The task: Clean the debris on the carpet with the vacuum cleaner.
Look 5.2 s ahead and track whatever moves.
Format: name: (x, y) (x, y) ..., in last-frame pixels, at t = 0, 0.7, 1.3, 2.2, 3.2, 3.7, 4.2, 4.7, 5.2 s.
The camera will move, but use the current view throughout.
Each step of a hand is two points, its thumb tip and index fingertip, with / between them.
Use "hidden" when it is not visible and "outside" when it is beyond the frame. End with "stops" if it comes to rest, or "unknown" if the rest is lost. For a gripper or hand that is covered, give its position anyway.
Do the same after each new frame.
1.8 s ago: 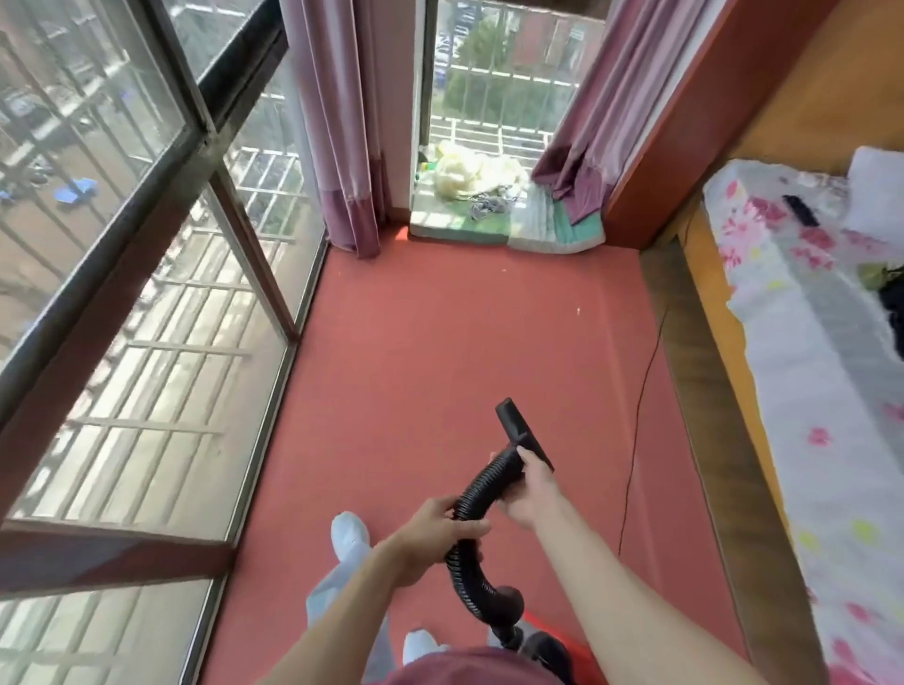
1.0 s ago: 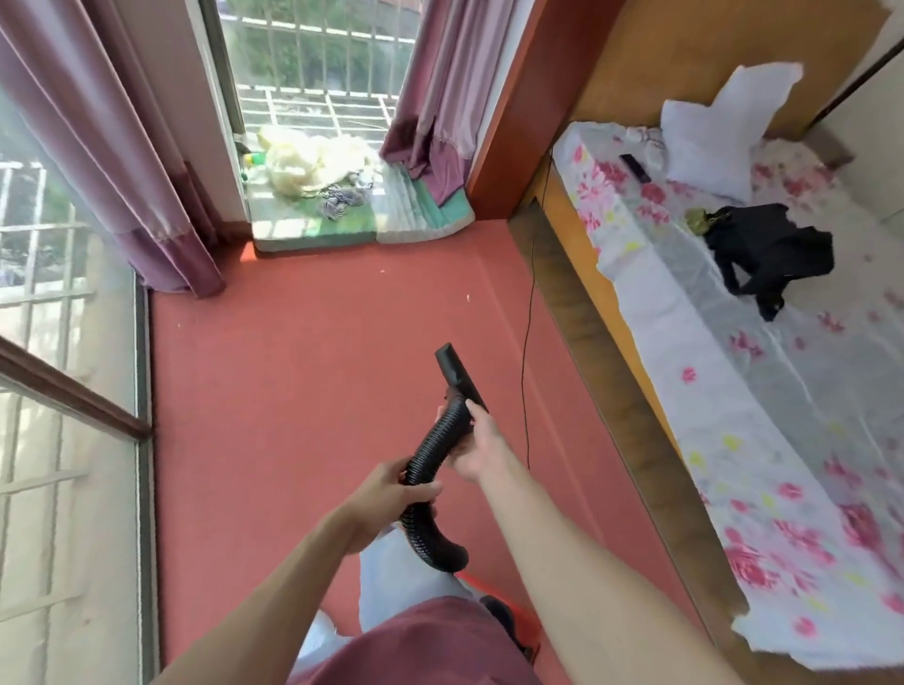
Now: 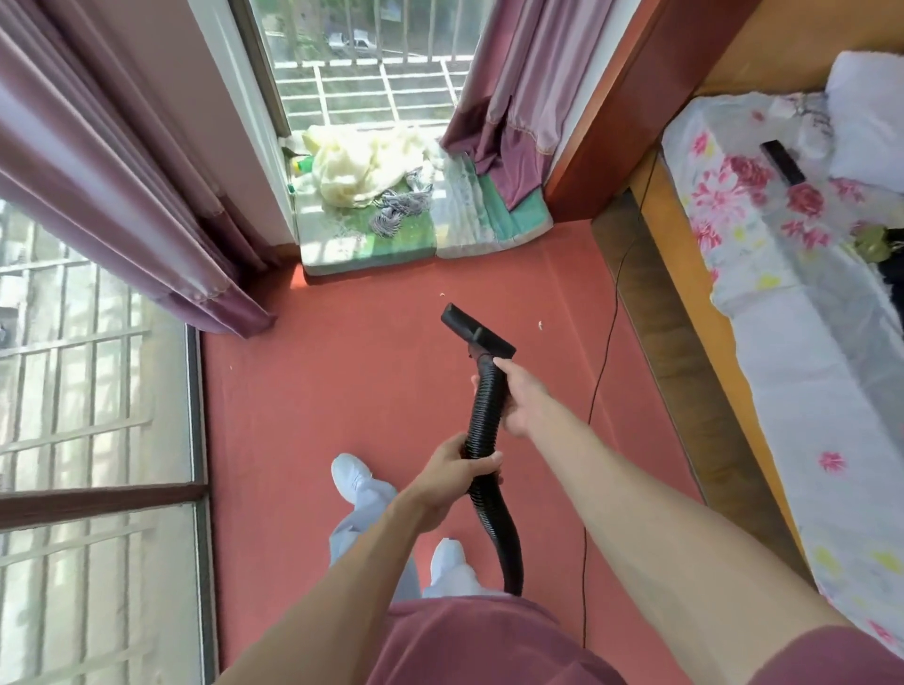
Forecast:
black vacuum hose with wand and floor nozzle: (490, 388) (423, 326) (426, 345) (413, 332) (344, 336) (286, 341) (272, 363) (277, 362) (271, 375)
left hand: (502, 460)/(492, 452) (419, 338)/(428, 362) (425, 361)/(433, 379) (415, 347)/(431, 362) (349, 354)/(376, 363) (297, 360)/(313, 366) (301, 384)/(309, 376) (307, 363)/(310, 361) (298, 362)/(314, 365)
right hand: (487, 362)/(480, 374) (424, 327)/(426, 340) (424, 345)/(423, 355) (412, 330)/(410, 339) (343, 333)/(342, 341) (283, 334)/(286, 343) (266, 363)/(276, 377) (273, 364)/(283, 372) (263, 379)/(273, 382)

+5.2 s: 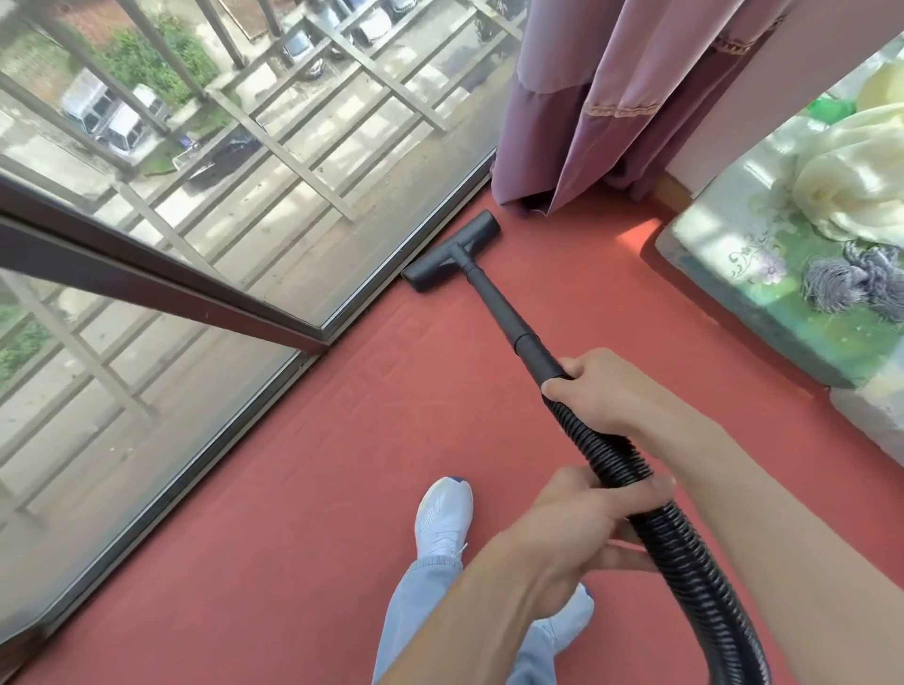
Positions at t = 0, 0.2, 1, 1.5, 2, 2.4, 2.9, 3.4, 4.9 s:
black vacuum hose with wand and floor nozzle: (571, 407) (624, 431) (626, 477) (533, 525) outside outside outside outside outside
left hand: (679, 484)/(676, 502) (745, 545)/(740, 556) (747, 598)/(741, 593) (622, 614)/(616, 620) outside outside outside outside outside
right hand: (547, 389)/(547, 402) (602, 415)/(589, 429) (594, 460)/(585, 466) (501, 498)/(502, 497) outside outside outside outside outside

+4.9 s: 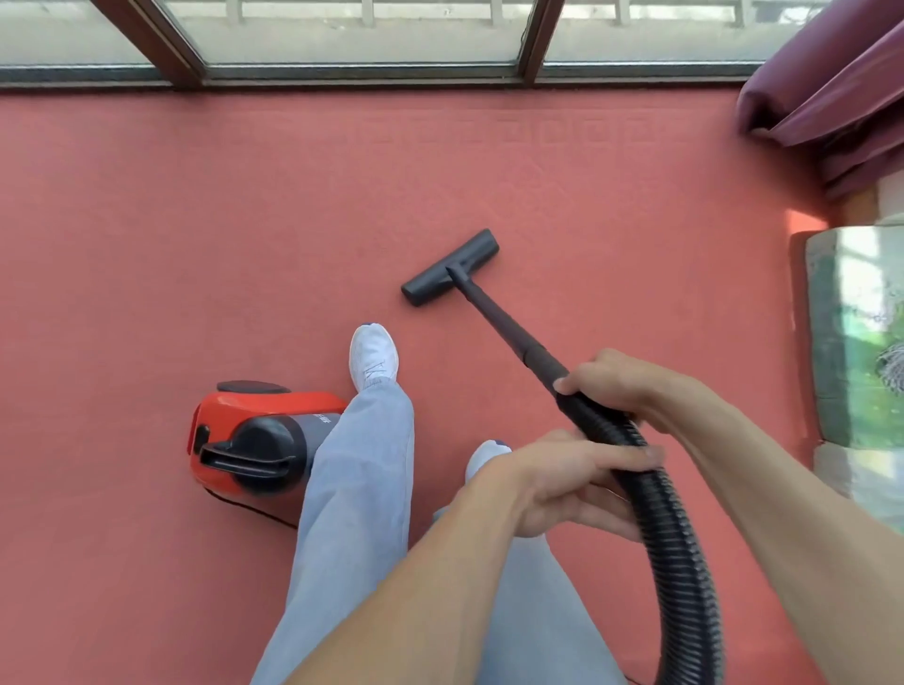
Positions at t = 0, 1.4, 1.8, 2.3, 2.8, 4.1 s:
black vacuum hose with wand and floor nozzle: (586, 407) (516, 485) (500, 446) (541, 456) (558, 448) (717, 429)
left hand: (662, 469)/(654, 488) (550, 540)/(565, 562) (527, 485)/(534, 511) (580, 506)/(601, 543) (595, 495)/(616, 531) (743, 427)/(722, 451)
right hand: (558, 389)/(576, 403) (504, 447)/(509, 464) (485, 410)/(491, 425) (524, 421)/(540, 436) (542, 417)/(559, 432) (716, 426)/(696, 448)

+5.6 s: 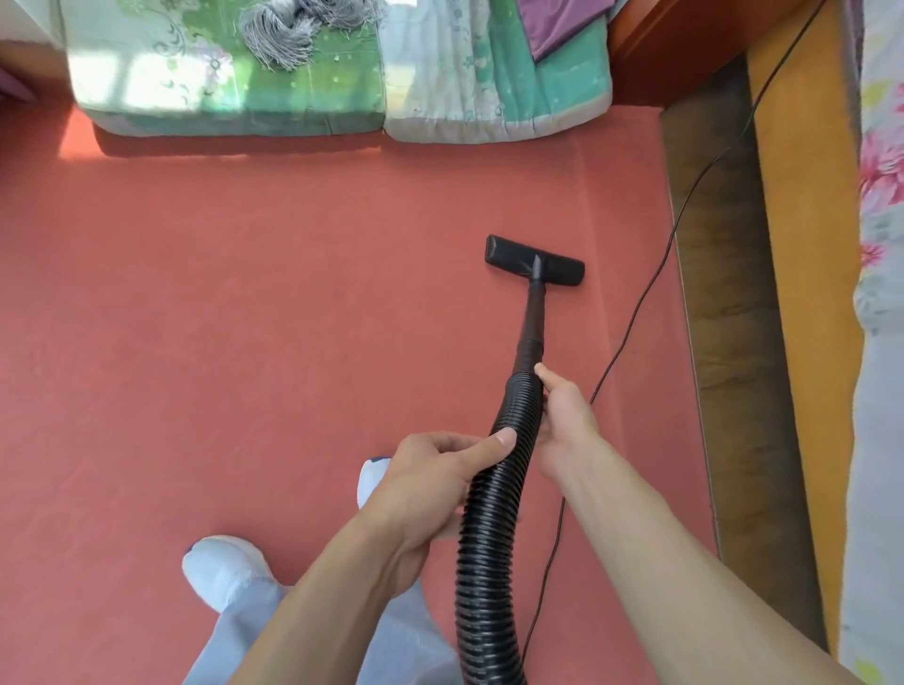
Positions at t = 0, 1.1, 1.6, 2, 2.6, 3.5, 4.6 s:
black vacuum hose with wand and floor nozzle: (524, 395) (495, 454) (394, 659) outside outside outside outside
left hand: (524, 438)/(512, 460) (482, 527)/(492, 545) outside outside outside outside outside
right hand: (524, 367)/(510, 385) (489, 405)/(487, 417) (399, 566)/(389, 590) outside outside outside outside

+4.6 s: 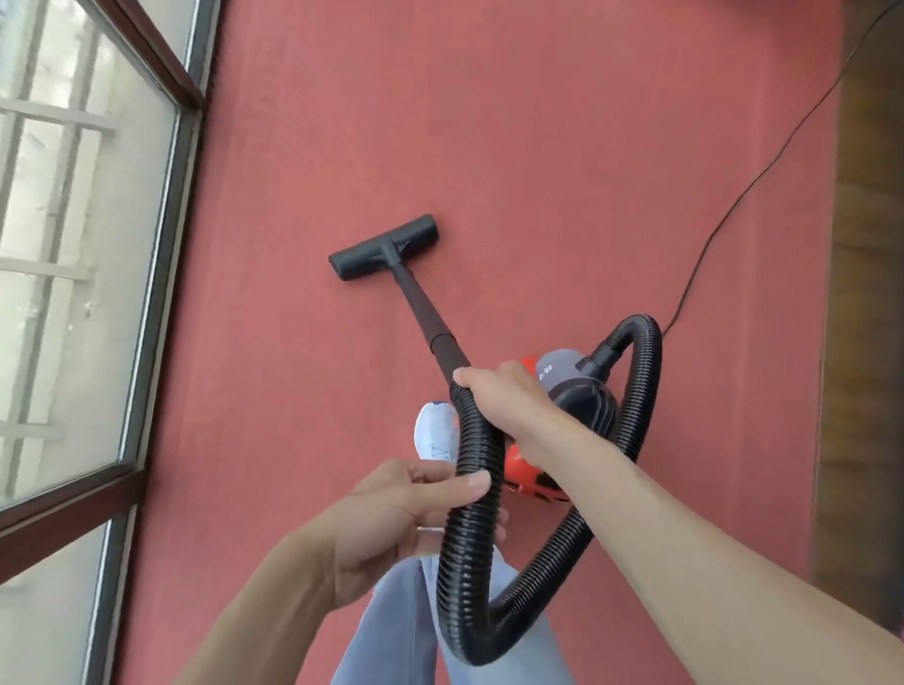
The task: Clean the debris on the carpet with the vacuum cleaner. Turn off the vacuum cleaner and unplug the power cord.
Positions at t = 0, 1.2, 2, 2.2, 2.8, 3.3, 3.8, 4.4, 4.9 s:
black vacuum hose with wand and floor nozzle: (475, 410) outside (537, 15) (502, 67) (529, 110) stops
left hand: (494, 489)/(488, 500) outside (490, 25)/outside (461, 87)/(480, 50) (461, 71)/(468, 85) outside unknown
right hand: (452, 376)/(456, 396) outside (543, 10)/(540, 17) (510, 69)/(511, 74) (544, 86)/(536, 93) outside unknown

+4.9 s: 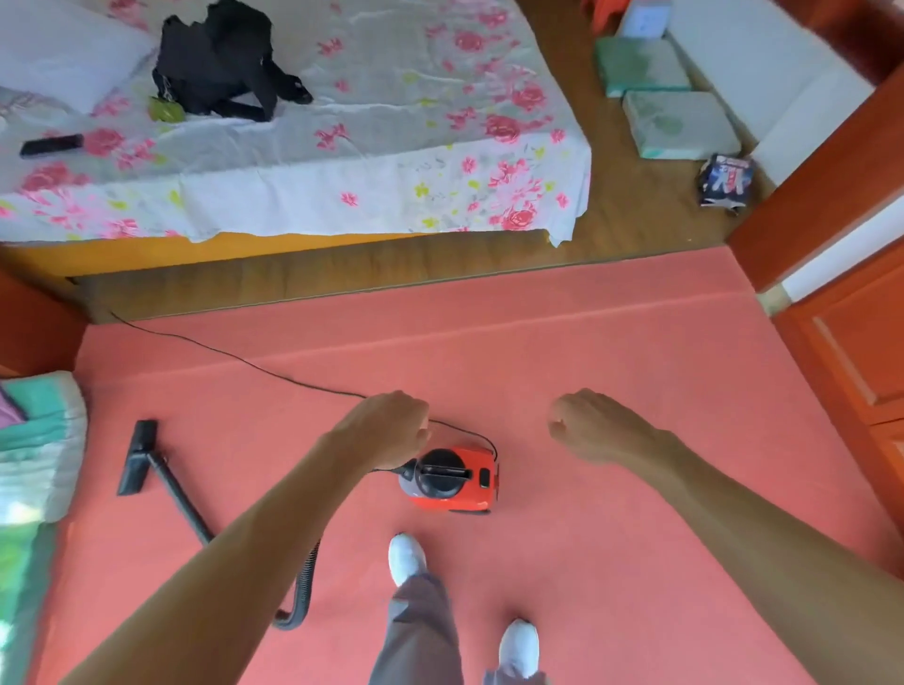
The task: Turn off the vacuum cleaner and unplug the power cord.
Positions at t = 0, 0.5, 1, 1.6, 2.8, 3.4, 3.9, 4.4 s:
left hand: (419, 421)/(409, 424) (412, 445)/(414, 444) (465, 469)/(455, 473) (462, 474)/(453, 478) (502, 315)/(487, 329) (692, 228)/(673, 244) (791, 133)/(758, 150) (579, 82)/(557, 99)
right hand: (566, 417)/(581, 430) (518, 451)/(520, 456) (486, 491)/(481, 479) (479, 490)/(477, 481) (626, 249)/(619, 267) (786, 161)/(764, 188) (855, 57)/(870, 80) (627, 21)/(626, 43)

